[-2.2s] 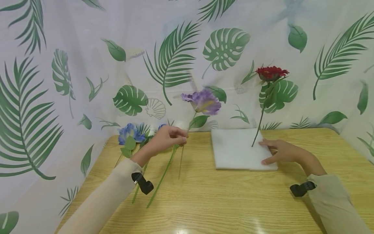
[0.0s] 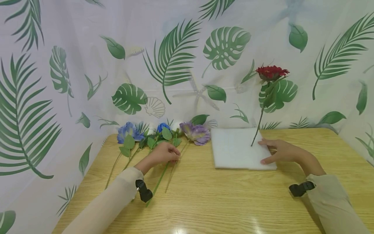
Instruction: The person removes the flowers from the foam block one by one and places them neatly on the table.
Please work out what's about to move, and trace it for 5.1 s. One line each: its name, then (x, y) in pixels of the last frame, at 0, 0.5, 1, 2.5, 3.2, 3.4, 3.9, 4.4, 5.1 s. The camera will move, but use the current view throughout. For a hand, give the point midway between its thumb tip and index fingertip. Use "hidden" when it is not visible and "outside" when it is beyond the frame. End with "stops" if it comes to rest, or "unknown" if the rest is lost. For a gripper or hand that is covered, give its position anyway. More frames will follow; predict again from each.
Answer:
red artificial flower: (269, 83) (269, 83) (269, 83) (269, 83) (269, 83) (269, 83) (269, 83) (274, 86) (263, 92)
left hand: (186, 153) (186, 151) (186, 151) (214, 129) (252, 123) (256, 123) (259, 125) (261, 127) (260, 131)

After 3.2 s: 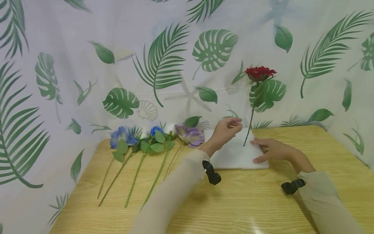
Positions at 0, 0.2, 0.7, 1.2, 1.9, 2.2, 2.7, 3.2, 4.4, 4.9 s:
red artificial flower: (258, 84) (258, 84) (258, 84) (262, 86) (253, 92) (251, 95) (239, 93) (242, 94) (232, 80) (247, 88)
left hand: (243, 123) (247, 123) (250, 125) (253, 127) (251, 130) (251, 131) (247, 129) (248, 129) (244, 125) (242, 135)

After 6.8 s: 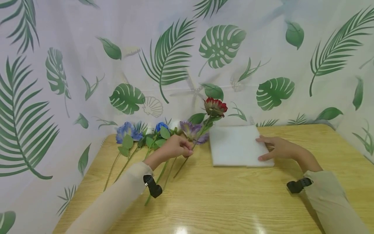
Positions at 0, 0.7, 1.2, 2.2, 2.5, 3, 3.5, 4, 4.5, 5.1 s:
red artificial flower: (211, 116) (209, 127) (204, 130) (202, 136) (198, 136) (198, 135) (200, 133) stops
left hand: (198, 149) (196, 159) (193, 162) (191, 168) (188, 165) (190, 165) (194, 165) (196, 164) stops

